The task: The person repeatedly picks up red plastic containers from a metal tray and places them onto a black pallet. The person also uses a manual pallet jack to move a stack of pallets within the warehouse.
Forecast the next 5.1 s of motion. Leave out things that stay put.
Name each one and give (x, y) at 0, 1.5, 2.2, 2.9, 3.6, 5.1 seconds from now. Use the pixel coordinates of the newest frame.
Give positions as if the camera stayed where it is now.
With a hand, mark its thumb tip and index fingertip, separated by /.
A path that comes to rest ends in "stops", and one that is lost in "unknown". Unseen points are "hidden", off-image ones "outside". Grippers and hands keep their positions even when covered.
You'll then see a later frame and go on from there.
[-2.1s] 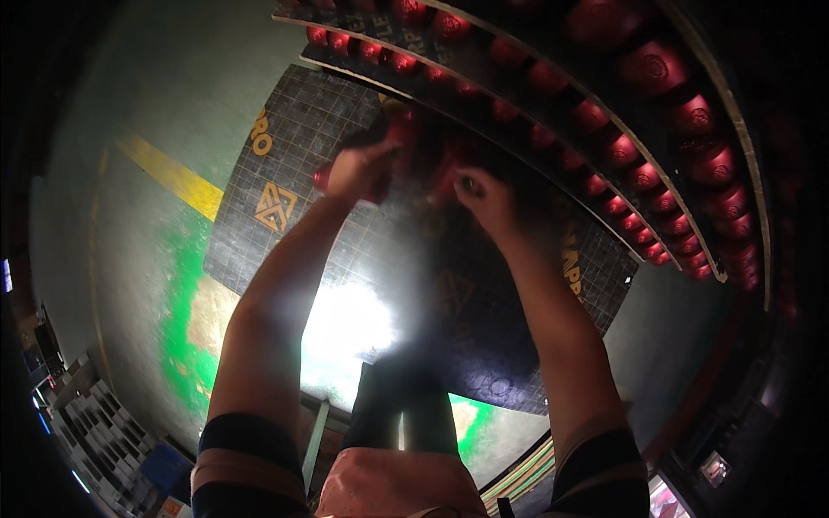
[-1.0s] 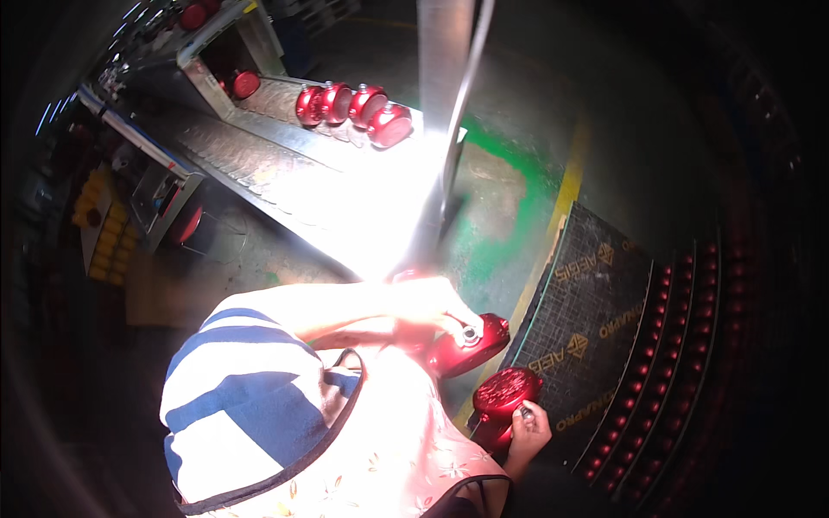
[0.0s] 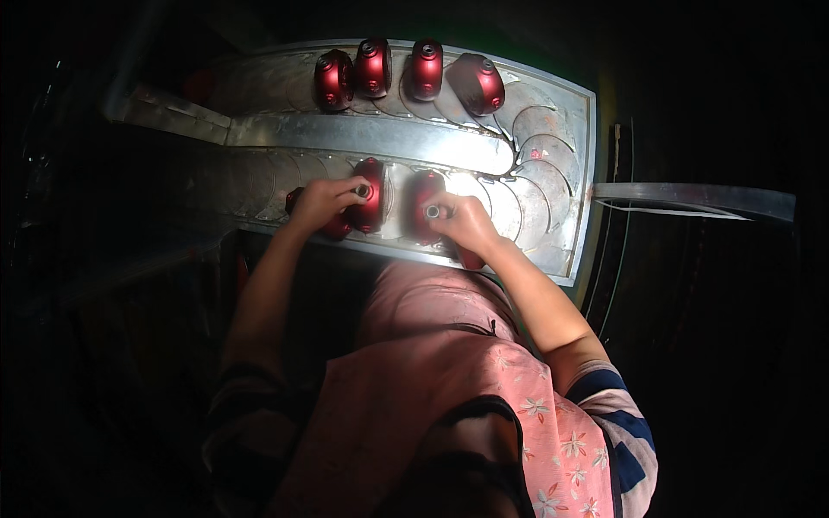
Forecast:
black plywood board with orange lettering: (686, 238) (686, 238) (686, 238) (641, 299) (639, 311) (480, 449)
pair of glossy red bottles: (352, 203) (432, 201) (432, 201) hidden hidden hidden
pair of glossy red bottles: (438, 214) (533, 201) (533, 201) hidden hidden hidden
left hand: (359, 203)/(365, 186) (265, 70)/(253, 70) (613, 342)/(611, 339) (639, 259)/(631, 247) (671, 252)/(668, 250) (512, 413)/(506, 401)
right hand: (435, 222)/(427, 205) (530, 339)/(554, 327) (573, 427)/(589, 427) (590, 414)/(587, 415) (607, 421)/(601, 419) (375, 447)/(362, 447)

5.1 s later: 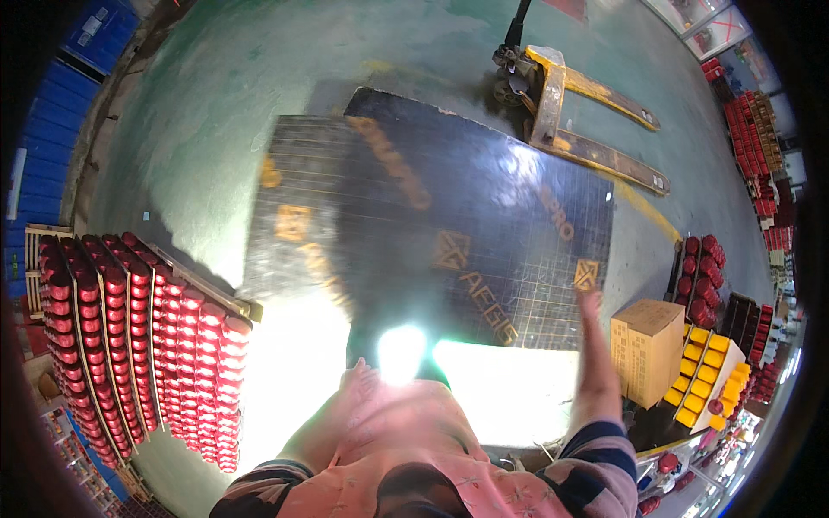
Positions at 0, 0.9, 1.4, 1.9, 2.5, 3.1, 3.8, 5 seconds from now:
black plywood board with orange lettering: (427, 240) (414, 210) (416, 194) (382, 152) stops
pair of glossy red bottles: hidden hidden hidden (222, 366) (221, 364) (231, 357) (205, 466) outside
pair of glossy red bottles: hidden hidden hidden (230, 340) (230, 338) (231, 337) (193, 409) outside
left hand: (361, 356)/(369, 363) (323, 265)/(320, 275) (338, 254)/(337, 257) (298, 379)/(292, 379) (235, 363)/(226, 354) (236, 357)/(235, 350) (216, 466)/(211, 460) outside
right hand: (573, 288)/(589, 286) (463, 301)/(451, 300) (468, 274)/(457, 277) (333, 279)/(335, 264) (237, 339)/(225, 337) (238, 338)/(231, 340) (203, 410)/(197, 413) outside

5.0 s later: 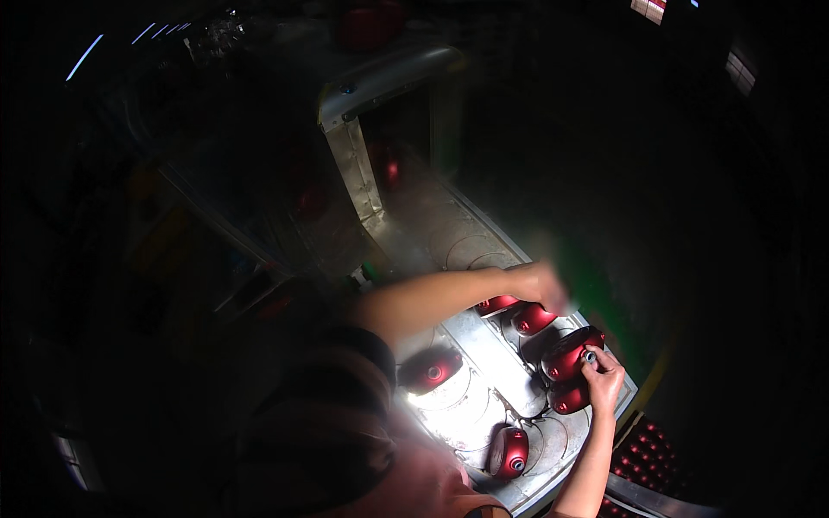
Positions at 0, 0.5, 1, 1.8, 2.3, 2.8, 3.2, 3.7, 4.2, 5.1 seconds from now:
pair of glossy red bottles: (521, 311) (491, 271) (517, 281) hidden hidden hidden hidden hidden hidden hidden
pair of glossy red bottles: (571, 368) (545, 321) (567, 323) hidden hidden hidden hidden hidden hidden hidden
pair of glossy red bottles: outside outside outside outside outside outside outside outside outside (494, 260)
pair of glossy red bottles: outside outside outside outside outside outside outside outside outside (596, 382)
left hand: (548, 313)/(564, 306) (502, 257)/(511, 254) (504, 231)/(514, 234) outside outside outside outside outside outside (517, 253)/(528, 244)
right hand: (586, 366)/(589, 349) (553, 320)/(562, 303) (553, 398)/(566, 377) outside outside outside outside outside outside (605, 393)/(613, 375)

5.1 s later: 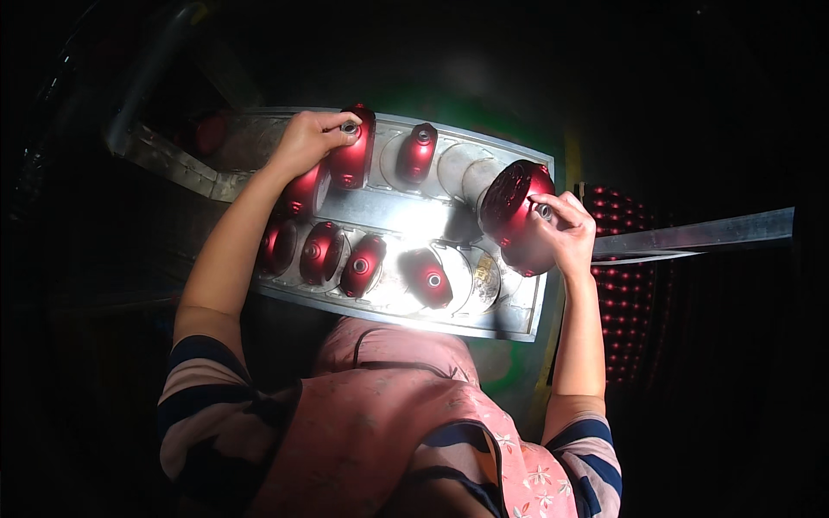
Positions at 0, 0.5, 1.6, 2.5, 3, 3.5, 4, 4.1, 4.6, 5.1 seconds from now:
pair of glossy red bottles: (333, 162) (360, 152) (473, 285) hidden hidden hidden hidden hidden hidden hidden
pair of glossy red bottles: (521, 214) (482, 169) hidden hidden hidden hidden hidden hidden hidden hidden
pair of glossy red bottles: (601, 289) (601, 289) (601, 289) (601, 289) (601, 289) (602, 290) (602, 293) (608, 296) (644, 310) (652, 340)
pair of glossy red bottles: (597, 317) (597, 317) (597, 317) (597, 317) (597, 317) (599, 317) (600, 317) (604, 319) (653, 339) (647, 365)
left hand: (352, 139)/(359, 122) (370, 140)/(374, 121) (471, 258)/(474, 248) (604, 313)/(607, 300) (606, 293)/(610, 281) (603, 295)/(608, 293) (602, 300)/(607, 301) (608, 303)/(614, 303) (647, 313)/(650, 312) (658, 345)/(656, 340)
right hand: (537, 219)/(535, 198) (475, 165)/(470, 150) (632, 308)/(637, 291) (624, 382)/(629, 376) (612, 339)/(614, 333) (600, 320)/(606, 314) (601, 318)/(604, 314) (605, 320)/(608, 317) (653, 343)/(657, 339) (650, 369)/(652, 364)

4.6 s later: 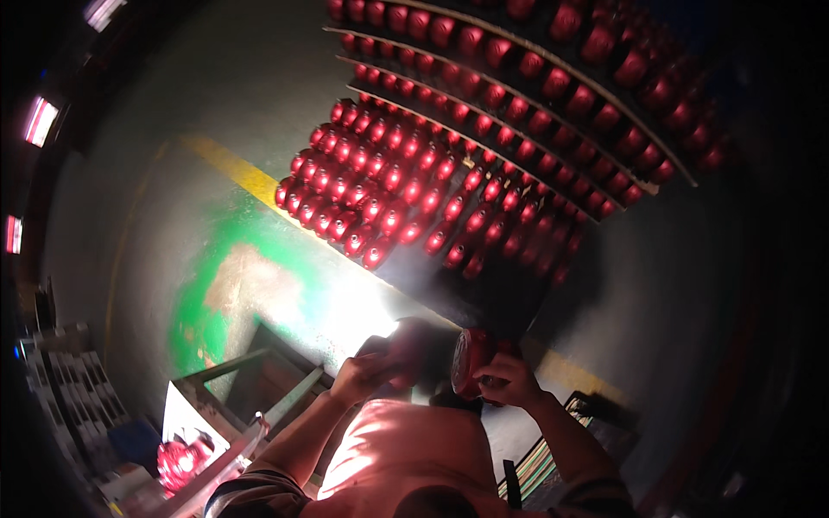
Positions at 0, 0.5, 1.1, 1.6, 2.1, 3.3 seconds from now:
pair of glossy red bottles: (392, 359) outside outside outside outside outside
pair of glossy red bottles: (479, 365) (447, 498) outside outside outside outside
left hand: (394, 374)/(400, 361) outside outside outside outside outside
right hand: (480, 382)/(477, 375) (463, 499)/(453, 499) outside outside outside/(186, 512) outside

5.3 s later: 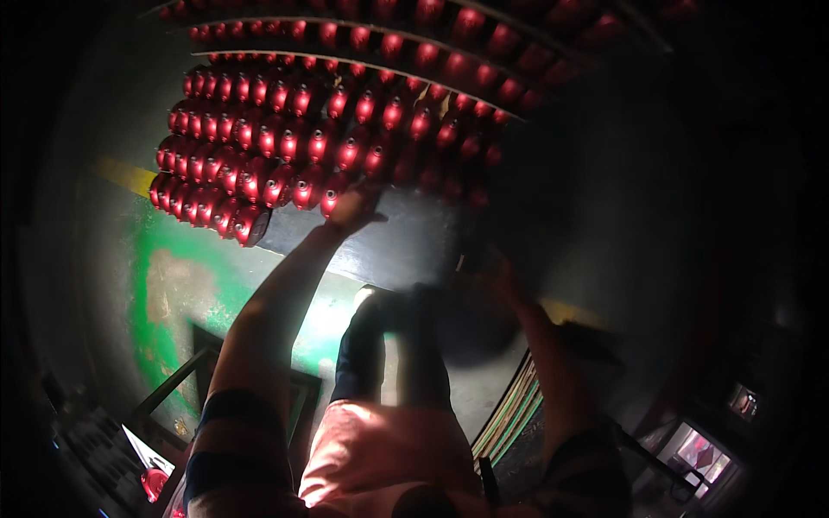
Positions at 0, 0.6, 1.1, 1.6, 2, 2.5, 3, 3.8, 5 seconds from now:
pair of glossy red bottles: (391, 164) (419, 170) (432, 181) (381, 363) outside outside outside outside hidden
pair of glossy red bottles: (460, 185) (459, 177) (473, 198) (497, 388) outside outside outside outside hidden
left hand: (381, 225)/(381, 189) (427, 172)/(434, 160) (441, 194)/(444, 188) (373, 373)/(380, 358) outside outside outside outside (295, 505)/(287, 492)
right hand: (479, 276)/(489, 247) (460, 191)/(459, 173) (475, 224)/(476, 207) (496, 398)/(501, 379) (439, 503)/(428, 503) outside outside (196, 512)/(179, 506) (535, 430)/(548, 401)

